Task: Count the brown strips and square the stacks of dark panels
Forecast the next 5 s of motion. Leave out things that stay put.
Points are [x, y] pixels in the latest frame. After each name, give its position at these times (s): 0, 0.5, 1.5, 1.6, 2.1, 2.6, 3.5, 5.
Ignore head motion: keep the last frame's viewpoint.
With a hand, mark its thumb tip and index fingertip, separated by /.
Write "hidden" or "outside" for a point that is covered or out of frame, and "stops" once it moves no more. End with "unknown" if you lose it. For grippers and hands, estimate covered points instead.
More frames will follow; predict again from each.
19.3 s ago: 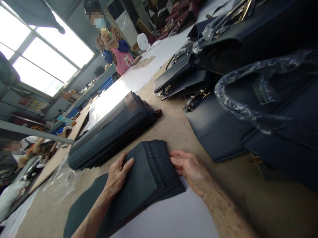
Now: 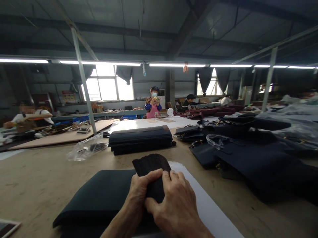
stack of dark green panels with brown undersides: [117, 196] [124, 194] [127, 194] stops
right hand: [154, 193]/[162, 177] [173, 172]/[173, 170] [175, 173]/[173, 171] [176, 173]/[173, 172] [180, 173]/[172, 167] [178, 175]/[173, 168] [173, 175]/[172, 168] [172, 175]/[172, 169]

